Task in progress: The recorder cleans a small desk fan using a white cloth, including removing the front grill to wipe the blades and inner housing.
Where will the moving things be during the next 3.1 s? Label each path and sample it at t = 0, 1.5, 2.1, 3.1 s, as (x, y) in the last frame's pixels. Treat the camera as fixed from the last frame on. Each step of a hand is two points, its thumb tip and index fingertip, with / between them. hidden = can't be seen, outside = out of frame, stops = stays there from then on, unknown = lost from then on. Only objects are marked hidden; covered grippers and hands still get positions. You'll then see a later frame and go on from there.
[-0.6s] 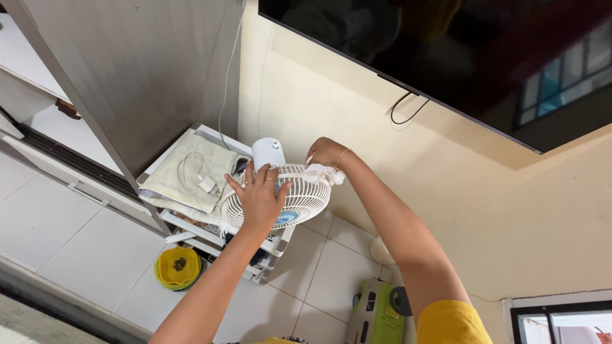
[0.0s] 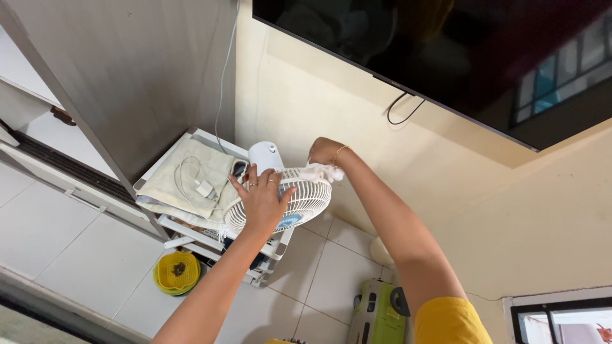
white cloth: (321, 173) (272, 164) (247, 154) (252, 138)
small white desk fan: (285, 196) (280, 200) (280, 200) (270, 201)
left hand: (292, 189)/(277, 177) (267, 161)/(262, 159) (250, 158)/(252, 138) (252, 170)/(257, 162)
right hand: (311, 163)/(311, 162) (268, 151)/(262, 142) (254, 151)/(258, 146) (272, 162)/(262, 138)

